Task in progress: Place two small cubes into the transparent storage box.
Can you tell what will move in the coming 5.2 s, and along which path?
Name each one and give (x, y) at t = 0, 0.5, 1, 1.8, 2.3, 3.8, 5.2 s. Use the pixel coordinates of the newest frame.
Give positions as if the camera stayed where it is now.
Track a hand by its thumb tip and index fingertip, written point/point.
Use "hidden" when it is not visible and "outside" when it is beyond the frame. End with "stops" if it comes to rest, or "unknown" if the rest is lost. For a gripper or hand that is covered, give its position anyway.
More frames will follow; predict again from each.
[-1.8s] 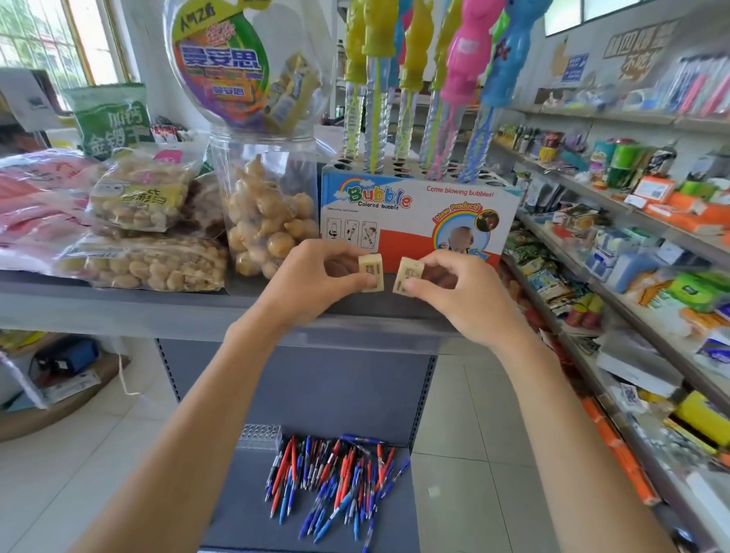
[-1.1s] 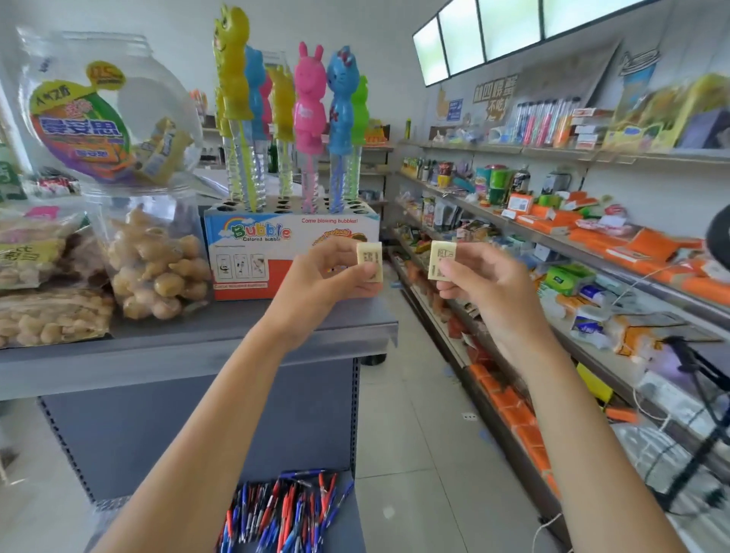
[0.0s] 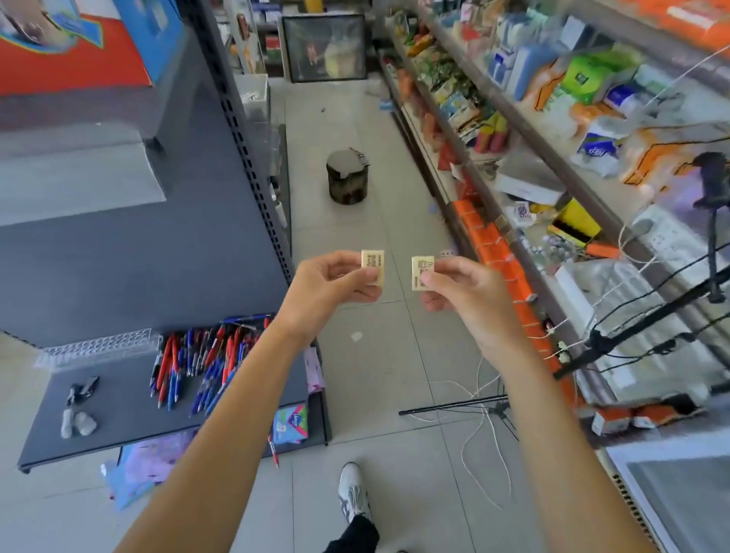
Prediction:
small cream eraser block: (373, 267) (383, 223) (395, 166) (365, 86) (350, 56) (279, 22) (230, 23)
small cream eraser block: (422, 273) (417, 216) (430, 166) (386, 82) (367, 53) (293, 18) (238, 17)
left hand: (373, 275)/(375, 267) (381, 227)/(381, 223) (394, 168)/(394, 164) (367, 90)/(366, 86) (351, 58)/(351, 52) (279, 22)/(279, 20) (231, 23)/(229, 22)
right hand: (422, 277)/(421, 269) (415, 218)/(417, 212) (430, 168)/(428, 163) (387, 83)/(386, 83) (368, 53)/(367, 53) (294, 19)/(293, 17) (238, 18)/(238, 16)

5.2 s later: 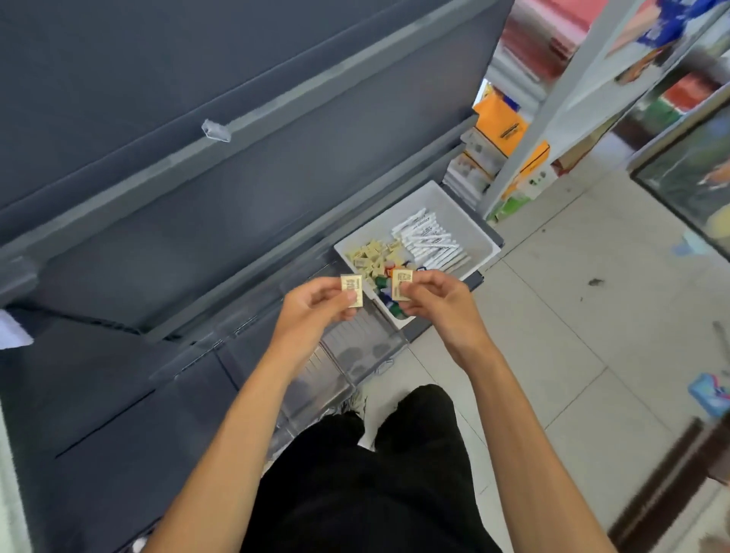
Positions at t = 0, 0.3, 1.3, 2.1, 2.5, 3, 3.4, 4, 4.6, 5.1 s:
small cream eraser block: (351, 291) (326, 309) (293, 352) (292, 424) (292, 451) (255, 397) (238, 362) (226, 351) (226, 355) (235, 357)
small cream eraser block: (401, 284) (367, 287) (315, 338) (319, 398) (323, 431) (275, 388) (255, 354) (243, 339) stops
left hand: (353, 295)/(355, 283) (328, 312)/(326, 303) (297, 354)/(294, 349) (300, 429)/(293, 419) (297, 454)/(291, 447) (257, 398)/(248, 391) (244, 365)/(232, 354) (233, 356)/(220, 345) (230, 358)/(219, 348) (240, 360)/(229, 350)
right hand: (400, 287)/(402, 286) (369, 290)/(368, 287) (316, 339)/(316, 338) (319, 396)/(317, 393) (323, 427)/(316, 418) (277, 390)/(268, 382) (262, 351)/(241, 348) (245, 343)/(243, 337) (244, 330)/(243, 329) (248, 343)/(244, 351)

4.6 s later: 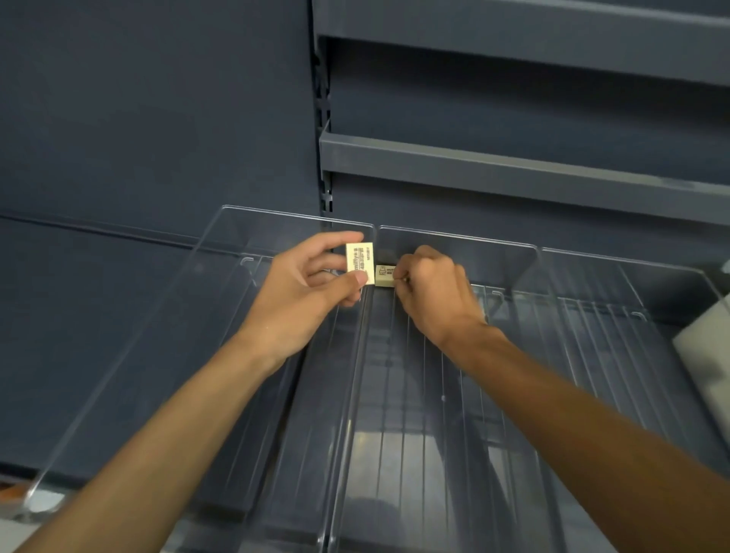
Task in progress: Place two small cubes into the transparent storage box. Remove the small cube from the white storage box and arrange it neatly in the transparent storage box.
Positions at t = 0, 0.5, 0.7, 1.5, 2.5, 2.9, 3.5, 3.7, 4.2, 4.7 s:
small cream eraser block: (360, 262) (382, 268) (402, 269) (444, 289) (414, 283) stops
left hand: (361, 277)/(364, 237) (385, 287)/(390, 244) (412, 293)/(410, 245) (432, 312)/(436, 286) (401, 296)/(419, 273) (418, 294)/(434, 272) outside outside outside outside
right hand: (405, 274)/(401, 275) (422, 277)/(403, 282) (421, 280)/(422, 272) (449, 290)/(443, 285) (425, 280)/(422, 277) (444, 286)/(435, 274) outside outside outside outside

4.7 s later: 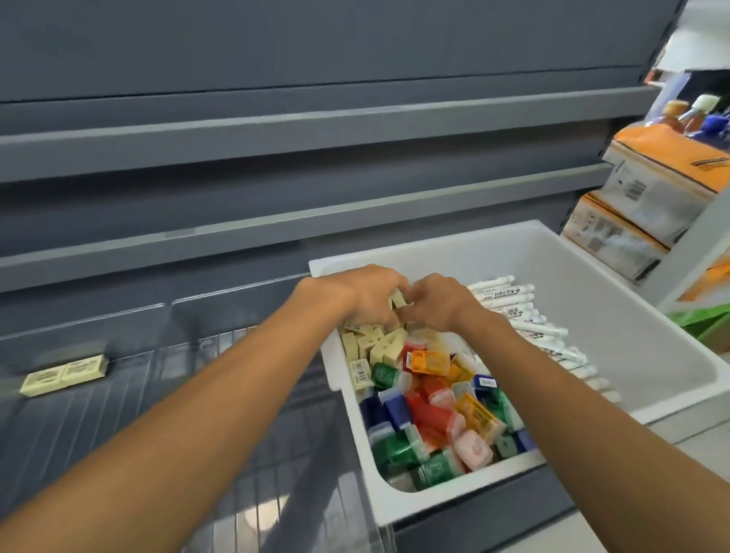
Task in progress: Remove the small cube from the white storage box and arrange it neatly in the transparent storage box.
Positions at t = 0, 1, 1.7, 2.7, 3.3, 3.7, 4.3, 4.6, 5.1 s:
handful of cream eraser blocks: (395, 301) (402, 310) (402, 292) (420, 317) (426, 319) (431, 321) (415, 319) (409, 329) (405, 332)
left hand: (397, 325)/(412, 289) (396, 308)/(398, 288) (412, 311)/(411, 273) (422, 327)/(444, 317) (453, 361)/(445, 327) (441, 366)/(439, 325) (425, 355)/(412, 327) (414, 353)/(414, 342) (414, 353)/(396, 341)
right hand: (392, 314)/(406, 315) (410, 303)/(428, 319) (411, 301)/(414, 296) (457, 298)/(448, 309) (464, 294)/(451, 307) (461, 293)/(451, 306) (442, 311)/(447, 305) (437, 328)/(440, 304) (439, 342)/(449, 345)

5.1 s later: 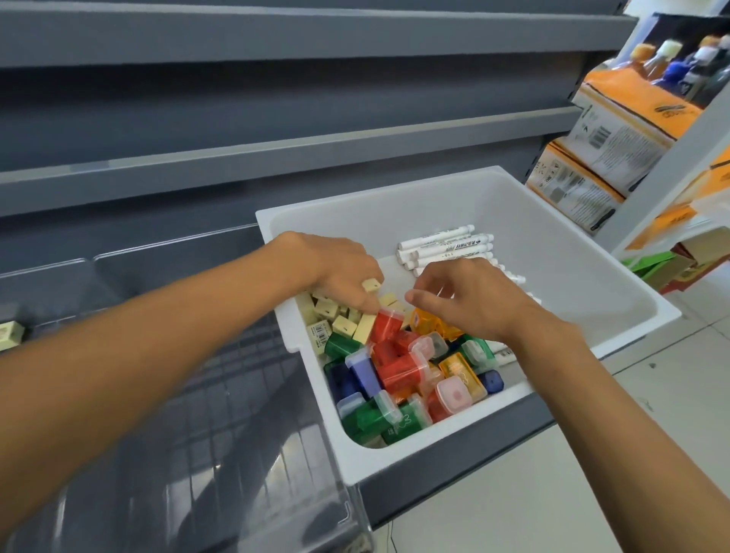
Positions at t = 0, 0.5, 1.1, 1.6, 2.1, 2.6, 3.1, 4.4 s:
handful of cream eraser blocks: (370, 285) (364, 281) (375, 270) (340, 247) outside outside outside outside
left hand: (380, 306)/(360, 294) (371, 306)/(348, 295) (383, 288)/(379, 278) (380, 249)/(352, 287) outside outside outside outside
right hand: (405, 292)/(415, 296) (418, 305)/(419, 316) (417, 306)/(421, 309) (437, 299)/(436, 304) (14, 376)/outside outside outside outside

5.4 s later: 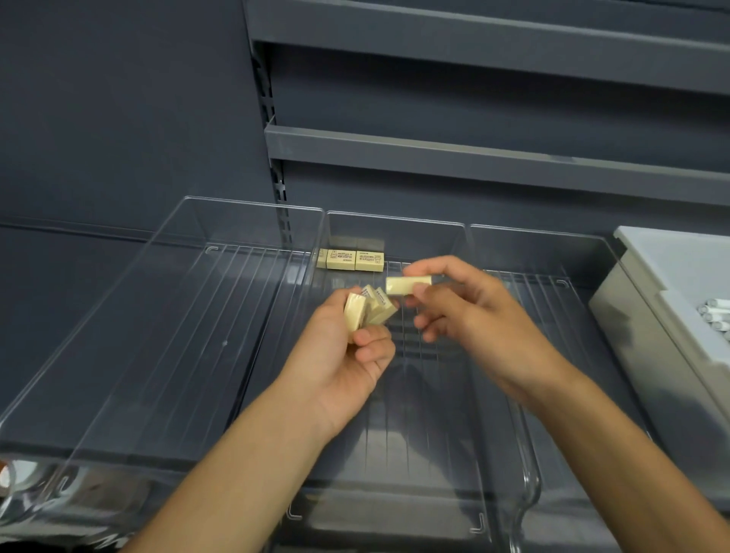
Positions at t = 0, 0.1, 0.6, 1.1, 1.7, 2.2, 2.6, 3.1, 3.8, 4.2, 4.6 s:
handful of cream eraser blocks: (367, 308) (364, 308) (372, 306) (371, 277) (394, 308) (381, 311) (368, 319) (375, 311) (373, 313) (372, 309) (376, 317)
small cream eraser block: (408, 285) (408, 284) (394, 259) stops
small cream eraser block: hidden hidden hidden hidden (399, 281) (421, 287) (425, 308) (426, 316) (415, 259) (422, 267) (421, 265)
left hand: (368, 291)/(381, 286) (365, 286)/(378, 285) (362, 275)/(386, 291) (386, 262)/(379, 233) (407, 291)/(422, 260) (392, 296)/(388, 237) (403, 290)/(412, 290) (417, 319)/(416, 308) (403, 316)/(407, 303) (404, 314)/(408, 302) (408, 324)/(410, 314)
right hand: (415, 288)/(401, 281) (417, 280)/(405, 283) (396, 262)/(397, 254) (415, 264)/(412, 246) (419, 269)/(398, 291) (427, 290)/(416, 292) (437, 289)/(425, 307) (433, 312)/(412, 314) (420, 251)/(420, 242) (436, 255)/(432, 252) (434, 259)/(433, 258)

